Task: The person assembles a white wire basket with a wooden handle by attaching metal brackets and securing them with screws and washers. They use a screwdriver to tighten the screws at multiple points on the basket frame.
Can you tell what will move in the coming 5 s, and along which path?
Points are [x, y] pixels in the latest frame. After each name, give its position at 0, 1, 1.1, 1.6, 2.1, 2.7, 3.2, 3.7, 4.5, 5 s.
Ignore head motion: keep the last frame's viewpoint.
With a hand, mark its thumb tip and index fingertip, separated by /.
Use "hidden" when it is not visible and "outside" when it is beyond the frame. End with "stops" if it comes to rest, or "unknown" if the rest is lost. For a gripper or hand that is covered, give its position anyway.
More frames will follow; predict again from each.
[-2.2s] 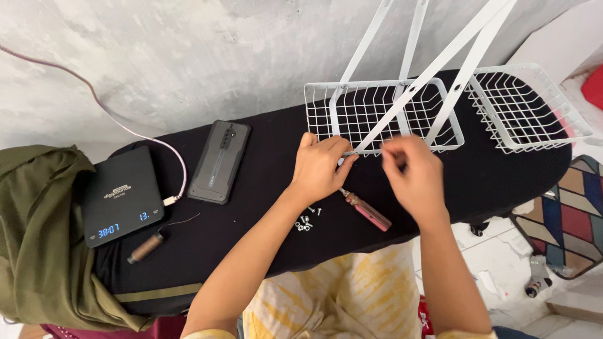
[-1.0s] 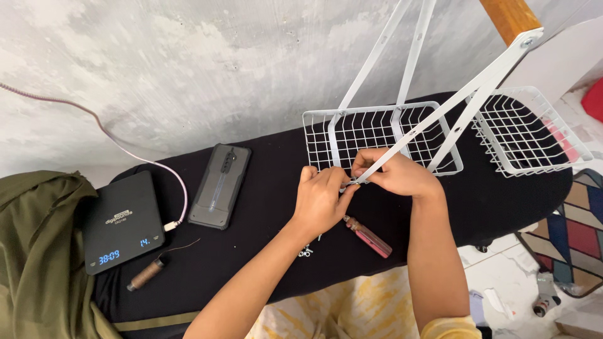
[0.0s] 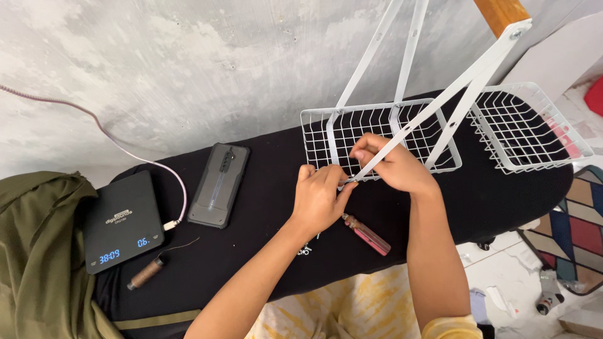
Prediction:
pink-handled screwdriver: [361, 231] [361, 231] [361, 231] [361, 231] [389, 235] [409, 226] [403, 229] [402, 226] [407, 218] [404, 221]
left hand: [354, 185]/[342, 183] [355, 184]/[346, 170] [355, 185]/[346, 169] [359, 181]/[358, 176] [365, 180]/[363, 175] [362, 179]/[368, 176] stops
right hand: [355, 153]/[354, 157] [356, 153]/[353, 154] [357, 155]/[351, 159] [383, 209]/[386, 201] [407, 246]/[402, 230] [416, 244]/[425, 231] [407, 247]/[420, 238] [409, 243]/[419, 232] [425, 234]/[431, 221] [421, 238]/[421, 227]

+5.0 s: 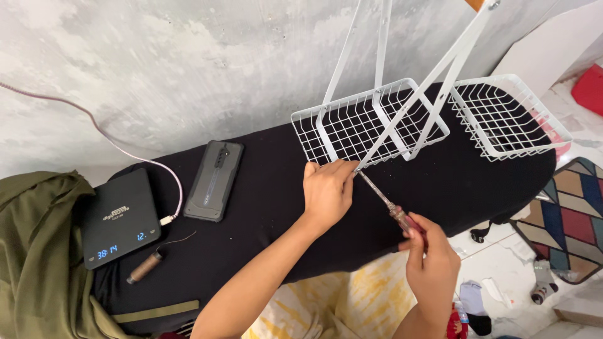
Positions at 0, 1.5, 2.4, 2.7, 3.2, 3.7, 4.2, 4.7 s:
right hand: [413, 227]/[412, 216] [409, 233]/[425, 216] [397, 233]/[413, 223] [399, 229]/[414, 225] [420, 221]/[416, 210] [394, 229]/[403, 219] [402, 232]/[410, 209] [404, 227]/[400, 215]

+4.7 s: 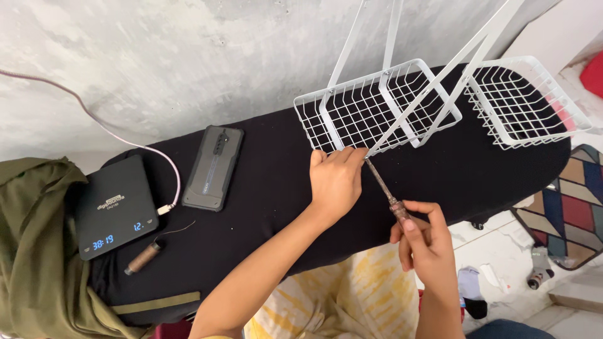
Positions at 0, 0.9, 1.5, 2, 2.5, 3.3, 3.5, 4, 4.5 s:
pink-handled screwdriver: [398, 208] [395, 205] [397, 204] [393, 202] [388, 200] stops
left hand: [359, 161]/[366, 154] [358, 160]/[363, 154] [355, 163]/[364, 154] [356, 159]/[362, 154] [340, 151]/[338, 148] [340, 157]/[339, 145] [336, 152]/[334, 139] [333, 149]/[331, 135] [339, 156]/[336, 138]
right hand: [409, 219]/[405, 207] [396, 225]/[402, 210] [421, 215]/[415, 206] [419, 214]/[411, 205] [401, 215]/[397, 196] [376, 277]/[372, 258] [363, 269]/[358, 253] [324, 222]/[324, 211] [311, 221]/[311, 206]

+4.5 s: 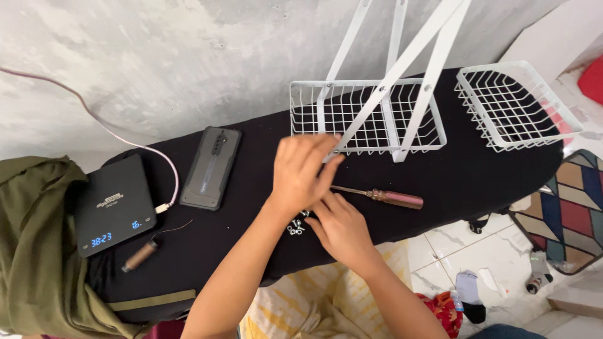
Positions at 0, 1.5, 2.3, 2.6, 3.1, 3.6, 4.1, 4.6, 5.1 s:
small silver screw: hidden [413, 163] [406, 156] [405, 153] [401, 155] [403, 154] [408, 154] hidden hidden
left hand: [338, 156]/[335, 138] [405, 157]/[396, 158] [400, 156]/[397, 153] [402, 154]/[395, 153] [397, 157]/[394, 153] [400, 155]/[394, 153] [400, 154]/[394, 155] [399, 157]/[401, 136] [321, 144]/[315, 147]
right hand: [309, 220]/[310, 205] [414, 164]/[416, 158] [409, 158]/[410, 154] [408, 154]/[417, 146] [406, 154]/[412, 149] [408, 155]/[412, 150] [410, 156]/[415, 149] [424, 181]/[429, 171] [322, 217]/[320, 211]

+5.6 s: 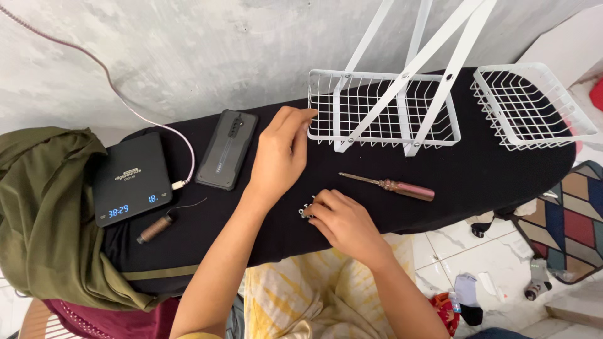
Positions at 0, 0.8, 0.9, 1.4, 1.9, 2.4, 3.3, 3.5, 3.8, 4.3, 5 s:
left hand: [304, 124]/[313, 111] [413, 167]/[415, 139] [420, 158]/[415, 138] [419, 151]/[414, 150] stops
right hand: [312, 222]/[310, 215] [442, 187]/[450, 185] [450, 186]/[459, 184] [438, 136]/[438, 128] [419, 144]/[412, 140] [421, 143]/[415, 142] [420, 145]/[418, 144] [418, 145]/[416, 144] [418, 146]/[416, 144] [419, 146]/[416, 144] [416, 140]/[414, 144]

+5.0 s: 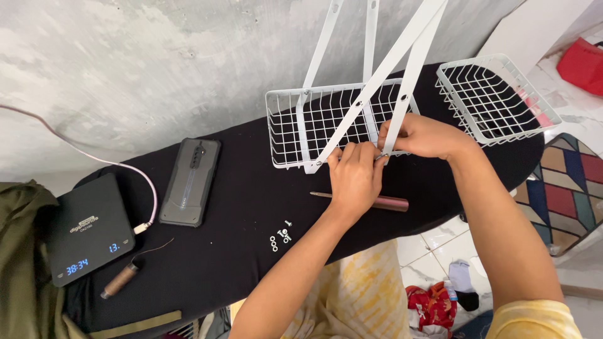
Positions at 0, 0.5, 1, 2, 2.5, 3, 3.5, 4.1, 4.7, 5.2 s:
pink-handled screwdriver: [377, 202] [377, 202] [377, 202] [377, 202] [387, 206] [432, 200] [430, 200] [424, 202] stops
left hand: [385, 158]/[377, 155] [384, 158]/[377, 155] [385, 157]/[378, 156] [387, 158]/[385, 150] [396, 148]/[391, 145] stops
right hand: [383, 144]/[382, 147] [381, 133]/[385, 142] [381, 129]/[380, 142] [431, 149]/[428, 155] [402, 218]/[405, 204] [443, 220]/[452, 208] [441, 218]/[449, 205] [428, 227]/[443, 218] stops

